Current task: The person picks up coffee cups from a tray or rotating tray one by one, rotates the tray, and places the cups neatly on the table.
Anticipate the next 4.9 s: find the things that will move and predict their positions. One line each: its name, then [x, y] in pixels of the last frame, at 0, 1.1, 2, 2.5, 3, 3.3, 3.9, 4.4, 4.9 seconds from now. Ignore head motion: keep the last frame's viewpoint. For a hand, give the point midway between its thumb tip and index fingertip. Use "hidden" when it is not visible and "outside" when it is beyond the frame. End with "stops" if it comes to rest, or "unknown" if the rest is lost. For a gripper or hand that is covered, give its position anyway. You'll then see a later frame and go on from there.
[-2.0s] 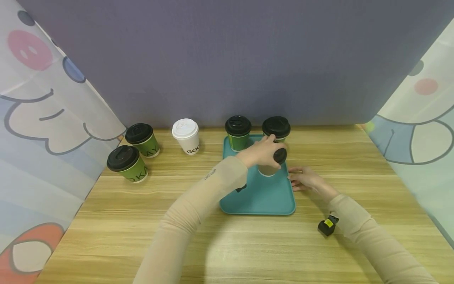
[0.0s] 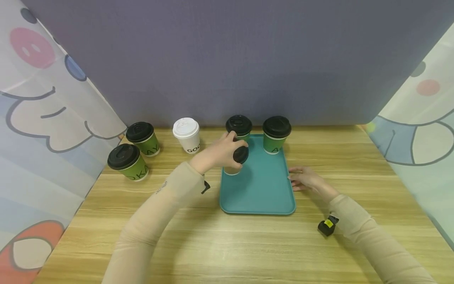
brown coffee cup with black lid: [233, 158] [201, 156] [183, 159] [179, 160] stops
left hand: [245, 157] [209, 154] [189, 156] [185, 157] [183, 157] [183, 157] [182, 158] [181, 158] [185, 147]

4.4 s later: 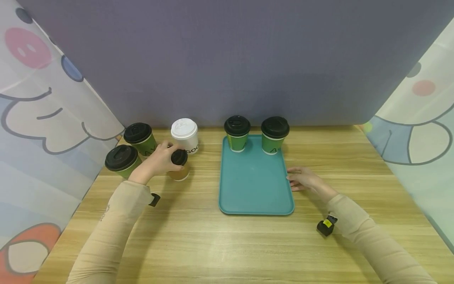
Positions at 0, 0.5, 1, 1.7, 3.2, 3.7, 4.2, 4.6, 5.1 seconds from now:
left hand: [180, 159] [184, 148] [199, 145] [226, 137] [246, 122] [245, 124] [245, 124] [244, 125] [244, 132]

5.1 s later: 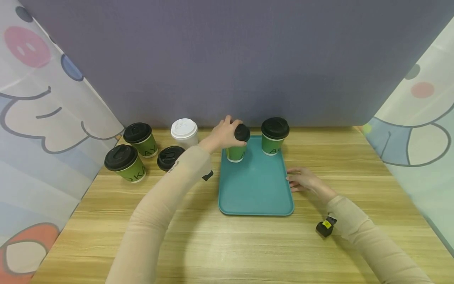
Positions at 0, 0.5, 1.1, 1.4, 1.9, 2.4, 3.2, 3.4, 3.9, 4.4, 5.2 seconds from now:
green coffee cup with black lid: [236, 142] [235, 151] [227, 160] [219, 164] [202, 173] [185, 183] [160, 191] [152, 192] [136, 193] [120, 195] [115, 194]
left hand: [245, 132] [245, 143] [235, 155] [225, 160] [206, 171] [187, 181] [158, 188] [151, 189] [131, 189] [111, 190] [104, 190]

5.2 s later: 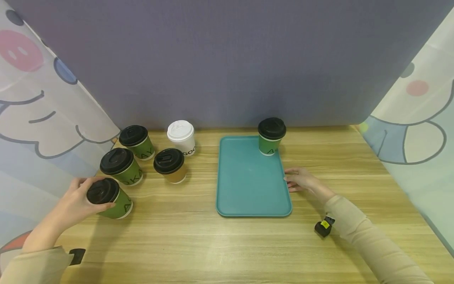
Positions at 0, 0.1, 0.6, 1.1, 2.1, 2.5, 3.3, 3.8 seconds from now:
left hand: [100, 194] [100, 194] [101, 191] [115, 181] [184, 161] [211, 153] [246, 139] unknown

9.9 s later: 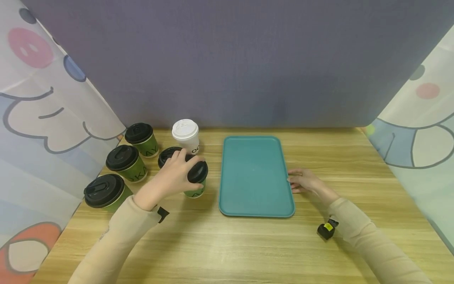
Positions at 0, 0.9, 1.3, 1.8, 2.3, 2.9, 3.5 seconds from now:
green coffee cup with black lid: [192, 176] [170, 186] [163, 188] [160, 188] stops
left hand: [201, 175] [175, 184] [169, 186] [164, 186] [163, 187] [168, 182] unknown

